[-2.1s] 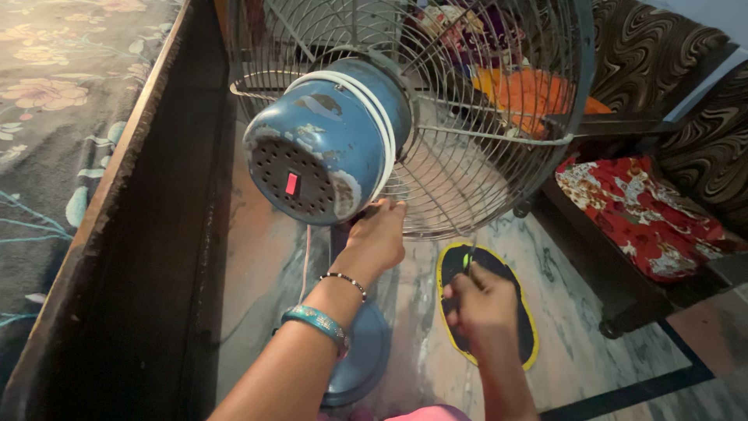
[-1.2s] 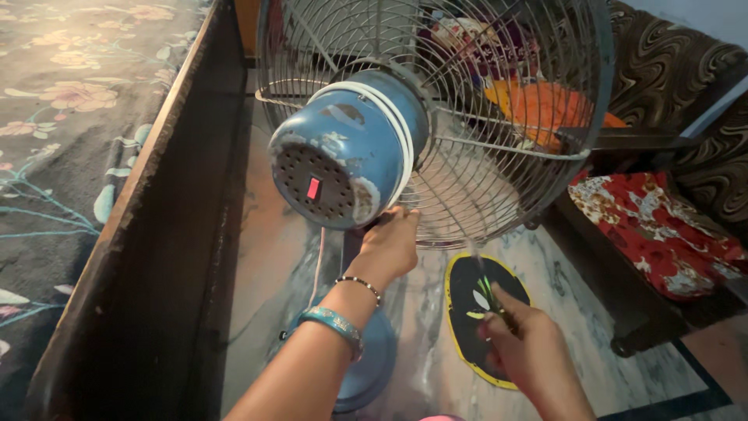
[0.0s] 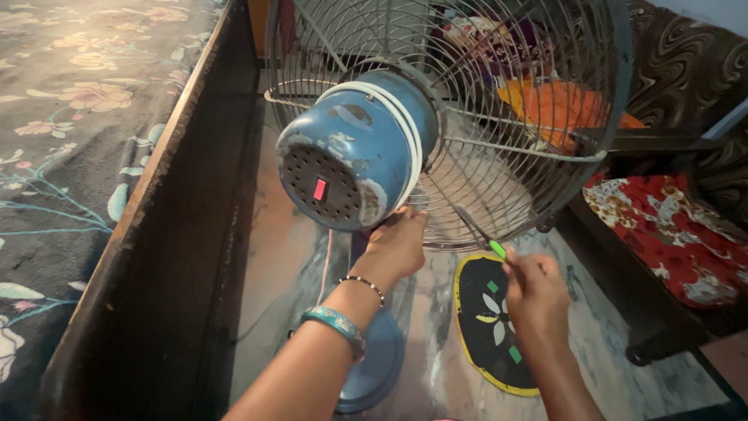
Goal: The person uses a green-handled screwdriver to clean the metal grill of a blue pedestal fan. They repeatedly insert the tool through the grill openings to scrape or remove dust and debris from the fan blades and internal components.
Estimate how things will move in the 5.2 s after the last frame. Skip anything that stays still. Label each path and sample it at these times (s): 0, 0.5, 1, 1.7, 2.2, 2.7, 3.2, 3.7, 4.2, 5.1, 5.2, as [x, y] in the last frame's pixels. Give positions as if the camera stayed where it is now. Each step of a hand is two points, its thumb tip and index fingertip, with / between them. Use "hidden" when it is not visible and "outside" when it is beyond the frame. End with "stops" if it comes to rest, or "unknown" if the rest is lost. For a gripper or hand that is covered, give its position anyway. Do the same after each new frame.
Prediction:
green and black handled brush tool: [497, 248] [475, 227] [495, 242] [481, 219] [487, 216] [482, 226] [473, 211] [464, 194] [467, 203] [455, 203] [454, 201]
left hand: [410, 254]/[422, 215] [411, 253]/[422, 212] [411, 252]/[423, 213] [411, 251]/[424, 214] [411, 255]/[424, 219] [411, 254]/[423, 221] [429, 224]/[416, 177] [430, 222]/[417, 175] [426, 226]/[423, 174] stops
right hand: [510, 270]/[510, 256] [484, 245]/[485, 233] [511, 262]/[507, 244] [494, 237]/[495, 226] [508, 238]/[498, 215] [499, 257]/[496, 231] [491, 257]/[477, 215] [473, 207]/[463, 203] [476, 217]/[465, 209] [458, 220]/[457, 194] [454, 220]/[455, 196]

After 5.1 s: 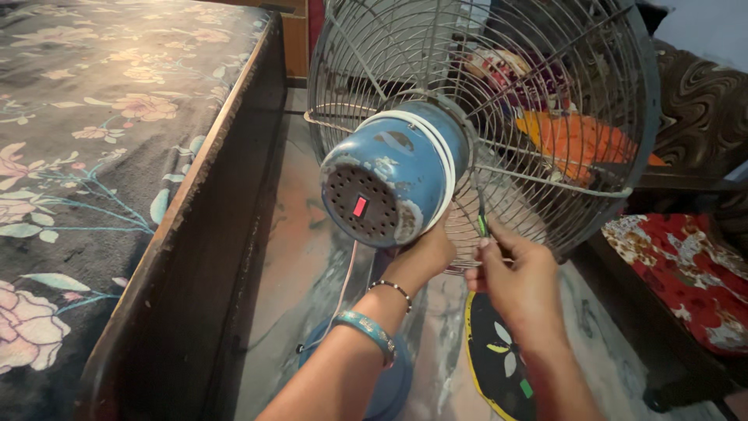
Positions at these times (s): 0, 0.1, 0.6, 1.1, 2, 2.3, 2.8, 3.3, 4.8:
green and black handled brush tool: [482, 225] [481, 222] [471, 237] [496, 238] [485, 255] [549, 230] [539, 244] [527, 259] [541, 224]
left hand: [444, 246]/[447, 198] [446, 245]/[446, 195] [449, 245]/[447, 197] [444, 243]/[443, 197] [455, 238]/[439, 201] [456, 234]/[440, 198] [455, 237]/[439, 196] stops
right hand: [485, 241]/[484, 216] [481, 241]/[482, 218] [471, 256]/[472, 240] [498, 271]/[499, 240] [498, 285]/[489, 253] [562, 262]/[558, 232] [566, 272]/[543, 243] [551, 288]/[534, 259] [541, 239]/[542, 214]

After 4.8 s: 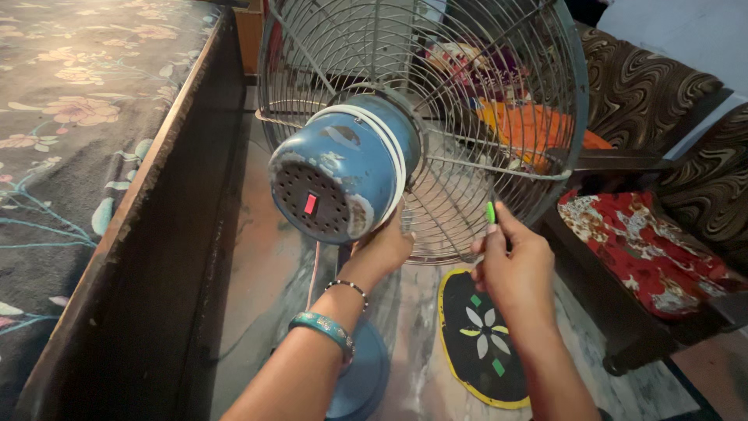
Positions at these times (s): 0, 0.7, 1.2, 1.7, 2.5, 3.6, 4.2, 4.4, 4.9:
green and black handled brush tool: [491, 213] [474, 250] [461, 256] [496, 230] [455, 254] [463, 228] [467, 223] [449, 236] [439, 239]
right hand: [491, 228]/[492, 203] [478, 262]/[476, 243] [464, 270]/[462, 253] [509, 243]/[499, 226] [461, 264]/[453, 250] [465, 240]/[463, 223] [474, 234]/[468, 218] [459, 244]/[453, 229] [444, 249]/[437, 236]

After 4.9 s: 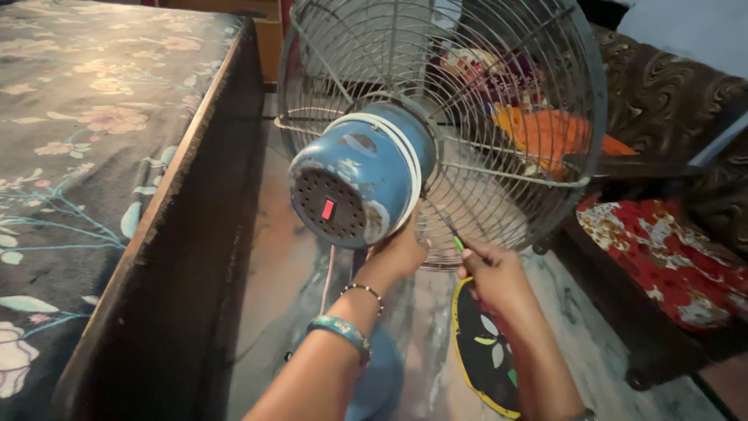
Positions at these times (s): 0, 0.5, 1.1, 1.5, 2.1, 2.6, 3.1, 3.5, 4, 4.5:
green and black handled brush tool: [458, 243] [512, 241] [536, 237] [522, 249] [483, 273] [482, 278] [484, 281] [500, 275] [497, 238] [478, 246]
left hand: [430, 244]/[414, 196] [434, 238]/[413, 196] [458, 213]/[457, 190] [462, 205]/[469, 185] [457, 233]/[466, 199] [453, 235]/[461, 200] [449, 238]/[460, 200] [449, 239]/[459, 199] [448, 246]/[459, 197] [459, 253]/[456, 220]
right hand: [464, 254]/[456, 240] [517, 266]/[516, 237] [537, 265]/[543, 236] [519, 269]/[528, 243] [484, 288]/[483, 271] [486, 289]/[484, 275] [488, 293]/[485, 279] [512, 288]/[507, 273] [506, 259]/[503, 232] [491, 268]/[482, 251]

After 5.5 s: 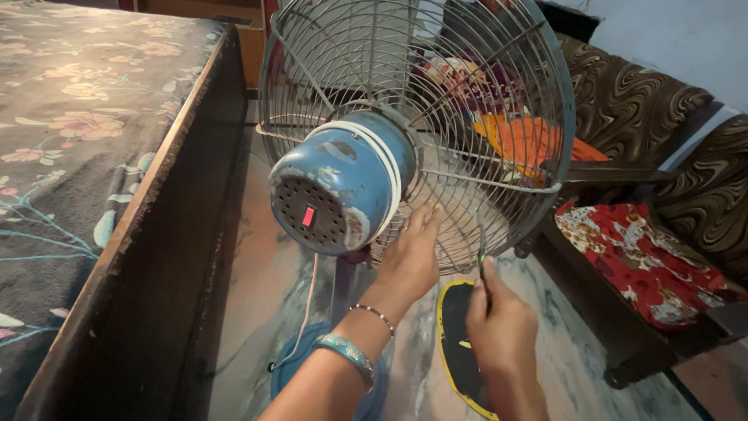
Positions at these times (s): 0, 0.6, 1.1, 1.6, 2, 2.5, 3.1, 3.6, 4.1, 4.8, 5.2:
green and black handled brush tool: [482, 264] [484, 251] [464, 273] [461, 279] [538, 266] [470, 295] [476, 296] [475, 287] [474, 286] [493, 294] [514, 299]
left hand: [425, 250]/[438, 208] [426, 251]/[439, 208] [425, 250]/[437, 210] [426, 253]/[438, 210] [448, 247]/[430, 213] [452, 243]/[432, 219] [445, 245]/[432, 218] stops
right hand: [480, 279]/[487, 256] [485, 264]/[484, 247] [475, 281]/[464, 271] [466, 290]/[461, 276] [540, 287]/[541, 263] [473, 310]/[475, 291] [485, 308]/[474, 293] [490, 295]/[472, 283] [491, 296]/[474, 284] [508, 301]/[488, 289] [533, 315]/[518, 295]

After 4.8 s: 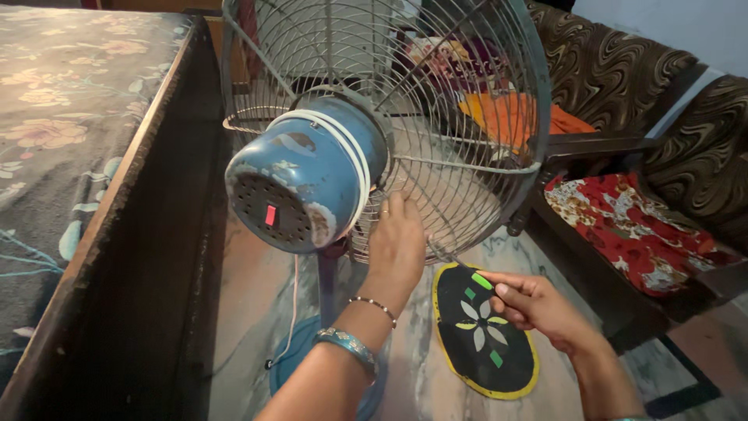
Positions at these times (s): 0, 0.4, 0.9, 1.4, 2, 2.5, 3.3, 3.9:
green and black handled brush tool: [482, 281] [503, 285] [527, 246] [518, 246] [499, 282] [478, 275] [488, 291] [487, 288]
right hand: [497, 287]/[476, 276] [522, 299]/[507, 280] [533, 269]/[536, 244] [523, 269]/[520, 247] [514, 291]/[495, 284] [489, 297]/[481, 276] [493, 305]/[487, 289] [494, 302]/[484, 285]

